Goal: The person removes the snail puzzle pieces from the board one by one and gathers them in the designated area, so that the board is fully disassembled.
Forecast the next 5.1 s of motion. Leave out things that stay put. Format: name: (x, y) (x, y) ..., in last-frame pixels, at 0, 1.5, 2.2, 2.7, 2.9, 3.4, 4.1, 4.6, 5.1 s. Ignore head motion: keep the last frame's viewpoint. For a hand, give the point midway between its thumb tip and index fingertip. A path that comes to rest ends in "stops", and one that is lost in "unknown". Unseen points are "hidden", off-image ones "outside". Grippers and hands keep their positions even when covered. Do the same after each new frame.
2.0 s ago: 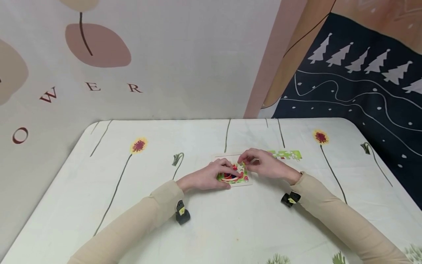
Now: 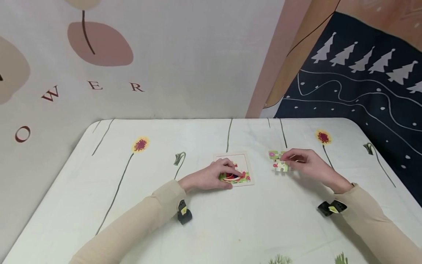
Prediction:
white and green puzzle piece with red spot: (280, 166) (303, 167) stops
left hand: (231, 183) (232, 183) (232, 183) (231, 183) (229, 181) (222, 183) stops
right hand: (278, 161) (298, 162) (299, 159) (295, 155) (290, 154) (278, 151) (252, 157) (240, 163) (233, 166)

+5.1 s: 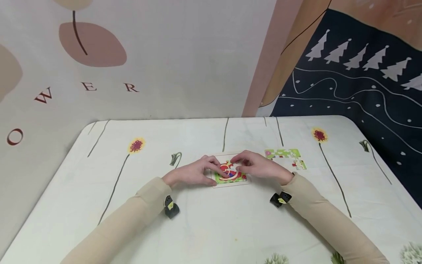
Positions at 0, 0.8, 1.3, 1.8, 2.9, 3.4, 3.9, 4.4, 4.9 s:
red and yellow snail shell puzzle piece: (228, 166) (228, 166) (229, 166) (233, 165) (252, 164) (263, 163) (274, 163) (282, 164) (286, 165)
right hand: (229, 166) (227, 166) (229, 164) (233, 162) (251, 161) (262, 159) (273, 159) (282, 160) (286, 161)

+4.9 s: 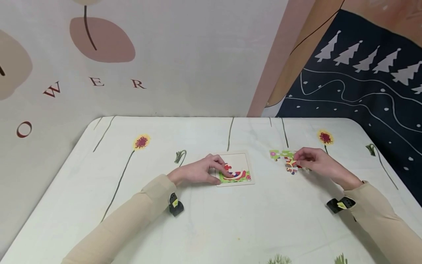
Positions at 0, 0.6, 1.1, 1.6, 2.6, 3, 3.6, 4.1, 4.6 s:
right hand: (291, 162) (291, 163) (289, 163) (290, 163) (268, 159) (252, 162) (229, 166) (222, 167) (223, 167)

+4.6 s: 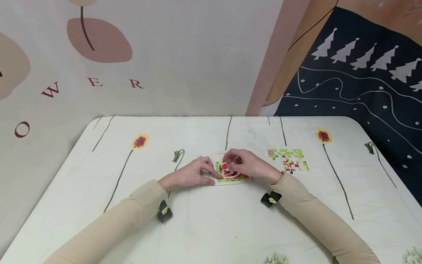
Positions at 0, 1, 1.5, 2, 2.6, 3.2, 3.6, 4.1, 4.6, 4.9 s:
green puzzle piece with red snail head: (223, 166) (222, 167) (226, 166) (237, 167) (253, 166) (265, 163) (270, 163) (277, 164) stops
right hand: (220, 166) (220, 166) (223, 164) (235, 165) (251, 164) (262, 161) (268, 161) (275, 162) stops

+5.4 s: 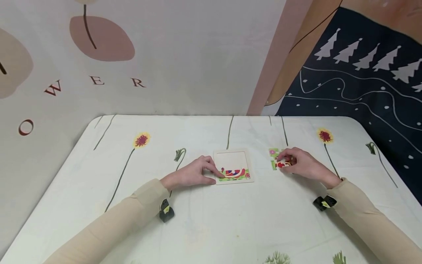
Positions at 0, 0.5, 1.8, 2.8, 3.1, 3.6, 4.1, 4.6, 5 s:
green corner puzzle piece with red snail tail: (245, 174) (245, 174) (245, 174) (245, 173) (245, 174) (247, 173) (256, 174) (268, 175) (278, 175)
left hand: (213, 181) (213, 182) (226, 173) stops
right hand: (273, 166) (275, 166) (243, 171) (241, 170) (242, 168) (244, 167) (253, 168) (266, 170) (274, 170)

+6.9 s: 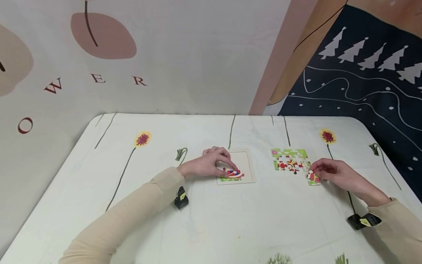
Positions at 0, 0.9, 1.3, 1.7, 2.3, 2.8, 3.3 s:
left hand: (227, 174) (227, 174) (227, 174) (227, 174) (227, 174) (225, 174) (218, 172)
right hand: (308, 172) (304, 169) (297, 169) (289, 169) (269, 168) (253, 169) (241, 170)

